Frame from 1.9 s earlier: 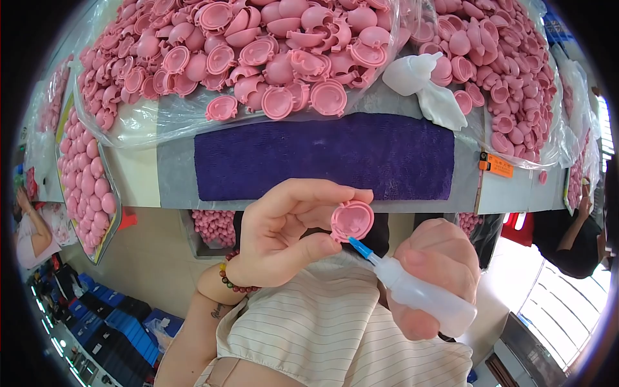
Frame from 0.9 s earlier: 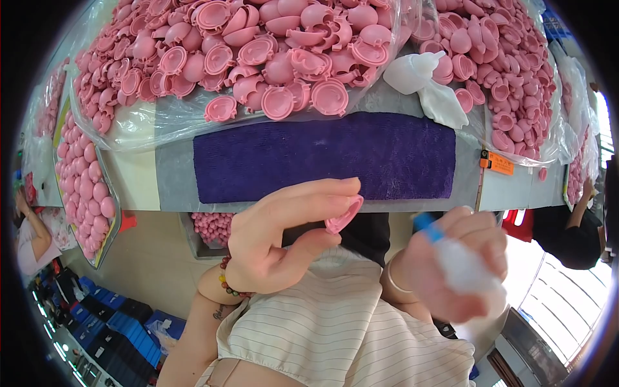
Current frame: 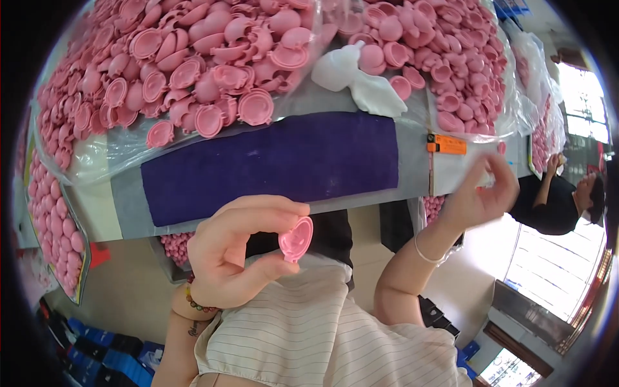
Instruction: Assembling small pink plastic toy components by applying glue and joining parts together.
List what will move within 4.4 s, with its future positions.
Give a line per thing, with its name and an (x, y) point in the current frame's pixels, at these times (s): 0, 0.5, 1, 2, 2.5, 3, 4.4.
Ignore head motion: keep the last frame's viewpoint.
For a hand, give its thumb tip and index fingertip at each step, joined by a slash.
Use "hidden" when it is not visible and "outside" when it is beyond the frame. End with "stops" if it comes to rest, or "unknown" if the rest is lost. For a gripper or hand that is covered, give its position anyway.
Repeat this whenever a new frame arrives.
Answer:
glue bottle with blue nozzle: (464, 186) (479, 160) (479, 160) (479, 160) (479, 160) (476, 185) (405, 167)
pink rimmed half shell: (296, 238) (291, 241) (293, 233) (293, 211) (279, 245) (264, 256) (284, 242)
pink domed shell with ears: hidden (434, 108) (372, 160) (299, 229) (279, 262) (266, 264) (285, 248)
left hand: (301, 266)/(291, 217) (293, 276)/(278, 217) (293, 264)/(286, 205) (311, 268)/(300, 195) (281, 308)/(288, 228) (261, 308)/(277, 229) (310, 272)/(284, 221)
right hand: (476, 154)/(494, 155) (441, 109)/(443, 98) (385, 176)/(397, 149) (339, 233)/(356, 234) (495, 162)/(507, 168) (485, 189)/(483, 161) (411, 177)/(396, 144)

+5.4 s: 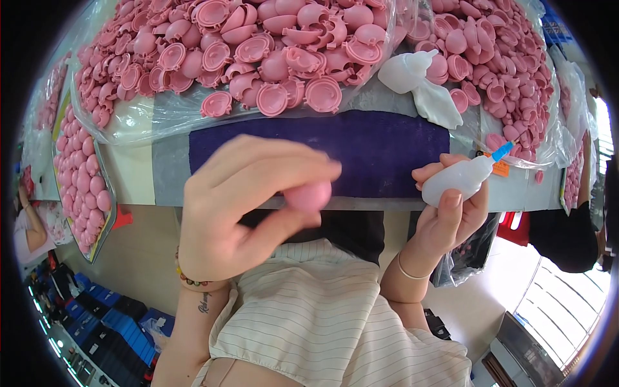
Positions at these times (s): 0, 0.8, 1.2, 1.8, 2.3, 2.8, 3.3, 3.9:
glue bottle with blue nozzle: (458, 180) (452, 180) (449, 180) (445, 183) (393, 226) (465, 265) (419, 280) (432, 268)
pink rimmed half shell: (309, 193) (80, 176) hidden hidden hidden hidden hidden hidden
pink domed shell with ears: (309, 199) (81, 179) hidden hidden hidden hidden hidden hidden
pink rimmed half shell: (217, 104) (217, 104) (217, 104) (226, 101) (318, 205) (327, 211) (335, 211) (334, 215)
left hand: (312, 213)/(319, 170) (83, 175)/(77, 156) (79, 157)/(68, 148) (228, 112)/(221, 98) (319, 236)/(309, 163) (320, 242)/(335, 191) (322, 242)/(334, 176) (328, 242)/(323, 174)
right hand: (462, 193)/(450, 156) (458, 193)/(440, 150) (453, 195)/(438, 152) (445, 193)/(438, 153) (389, 254)/(373, 193) (489, 311)/(487, 230) (419, 349)/(408, 232) (442, 342)/(432, 221)

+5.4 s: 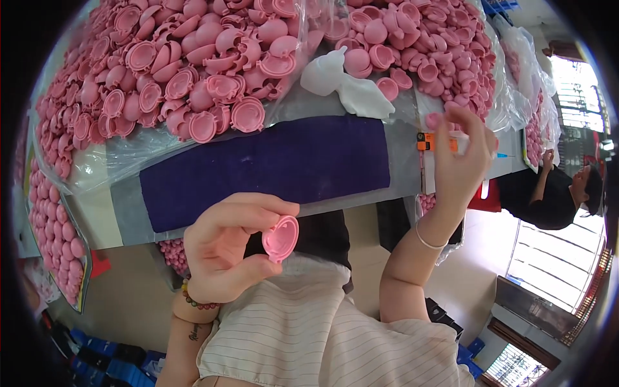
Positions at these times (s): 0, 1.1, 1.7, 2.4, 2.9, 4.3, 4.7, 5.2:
glue bottle with blue nozzle: hidden (467, 155) (467, 155) (484, 172) (410, 162) (402, 178) (328, 255) (384, 231)
pink rimmed half shell: (281, 238) (288, 226) (278, 221) (263, 253) (239, 262) hidden hidden hidden
pink domed shell with ears: (435, 121) (306, 227) (282, 234) (264, 260) (242, 268) hidden hidden hidden
pink rimmed half shell: hidden hidden hidden hidden hidden (126, 135) (255, 234) (285, 227)
left hand: (281, 277)/(266, 216) (290, 251)/(284, 201) (295, 274)/(279, 200) (245, 306)/(274, 219) (247, 292)/(234, 233) (131, 148)/(117, 130) (258, 270)/(240, 196) (269, 247)/(282, 193)
right hand: (448, 121)/(458, 111) (303, 243)/(311, 202) (445, 191)/(458, 184) (491, 168)/(489, 154) (432, 174)/(410, 134) (432, 181)/(406, 143) (382, 268)/(348, 207) (412, 260)/(409, 177)

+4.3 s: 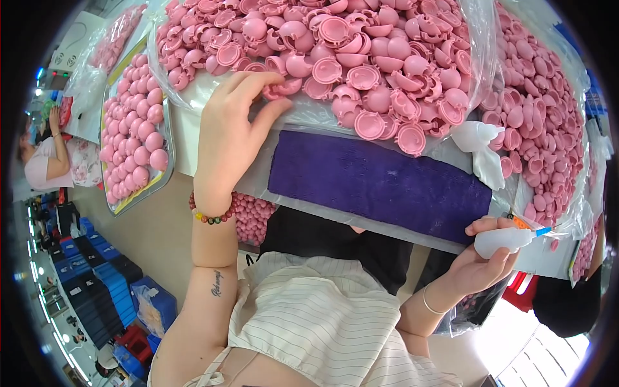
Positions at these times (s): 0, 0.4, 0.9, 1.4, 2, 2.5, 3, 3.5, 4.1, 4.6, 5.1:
glue bottle with blue nozzle: (504, 242) (469, 273) (496, 273) (463, 310) (463, 305) (464, 296) (546, 252) (540, 243) stops
pink rimmed half shell: (282, 89) (392, 238) (410, 242) (407, 245) (405, 247) (397, 244) (400, 247) (401, 255) (401, 256) (408, 242) (421, 236)
pink domed shell with ears: hidden hidden hidden hidden hidden hidden hidden hidden (466, 220) (462, 219) (410, 247)
left hand: (281, 103)/(275, 79) (384, 267)/(387, 201) (396, 253)/(415, 215) (387, 266)/(410, 218) (392, 273)/(402, 215) (386, 274)/(396, 228) (380, 245)/(412, 216) (383, 272)/(398, 221) (376, 288)/(402, 231) (394, 271)/(408, 217) (401, 273)/(419, 224)
right hand: (511, 254)/(504, 216) (469, 301)/(458, 248) (483, 305)/(502, 243) (416, 355)/(449, 287) (420, 351)/(453, 279) (450, 351)/(460, 269) (546, 252)/(557, 256) (547, 257)/(555, 272) (475, 224)/(483, 207) (456, 234)/(475, 212) (402, 257)/(423, 244)

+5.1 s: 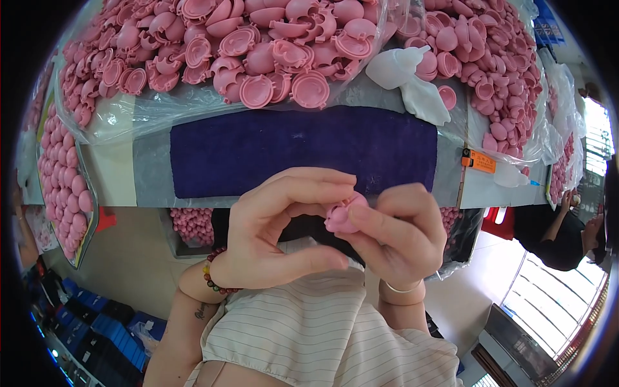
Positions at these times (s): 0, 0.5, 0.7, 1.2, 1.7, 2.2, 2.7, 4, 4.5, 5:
glue bottle with blue nozzle: (510, 177) (510, 177) (510, 177) (488, 198) (458, 179) (450, 180) (450, 187) (420, 294) (416, 285) (418, 288)
pink rimmed half shell: (350, 203) (333, 213) (328, 217) (293, 226) (236, 237) (71, 168) hidden hidden hidden hidden
pink domed shell with ears: (342, 219) (334, 228) (328, 232) (293, 235) (238, 244) (74, 172) hidden hidden hidden hidden
pink rimmed half shell: (136, 81) (136, 81) (136, 81) (136, 81) (136, 81) (136, 81) (135, 95) (331, 220) (331, 223) (323, 222)
left hand: (339, 252)/(342, 190) (334, 259)/(336, 192) (328, 279)/(333, 196) (254, 252)/(309, 199) (219, 257)/(227, 186) (75, 170)/(71, 156) (141, 98)/(133, 82) (322, 250)/(322, 178) (320, 257)/(325, 184) (319, 252)/(321, 195)
right hand: (338, 232)/(356, 213) (520, 203)/(535, 210) (512, 182)/(526, 188) (495, 212)/(492, 169) (457, 187)/(455, 152) (450, 187)/(448, 151) (450, 197)/(448, 157) (414, 357)/(410, 252) (419, 354)/(408, 240) (421, 350)/(420, 236)

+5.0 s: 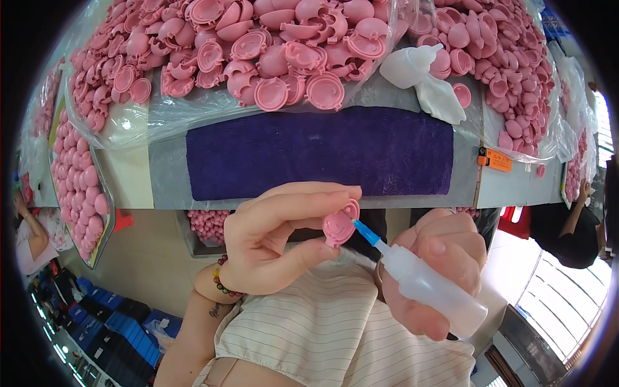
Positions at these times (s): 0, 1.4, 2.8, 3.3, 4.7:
glue bottle with blue nozzle: (433, 290) (536, 176) (536, 176) (536, 176) (478, 181)
pink rimmed half shell: (340, 223) (331, 259) (339, 212) (350, 203) (84, 174)
pink domed shell with ears: hidden hidden (355, 217) (344, 219) (85, 179)
left hand: (336, 253)/(339, 197) (292, 295)/(332, 231) (335, 234)/(342, 182) (348, 266)/(347, 184) (99, 172)/(91, 166)
right hand: (433, 353)/(436, 239) (500, 140)/(511, 122) (364, 217)/(369, 197) (356, 235)/(363, 231) (476, 192)/(473, 153)

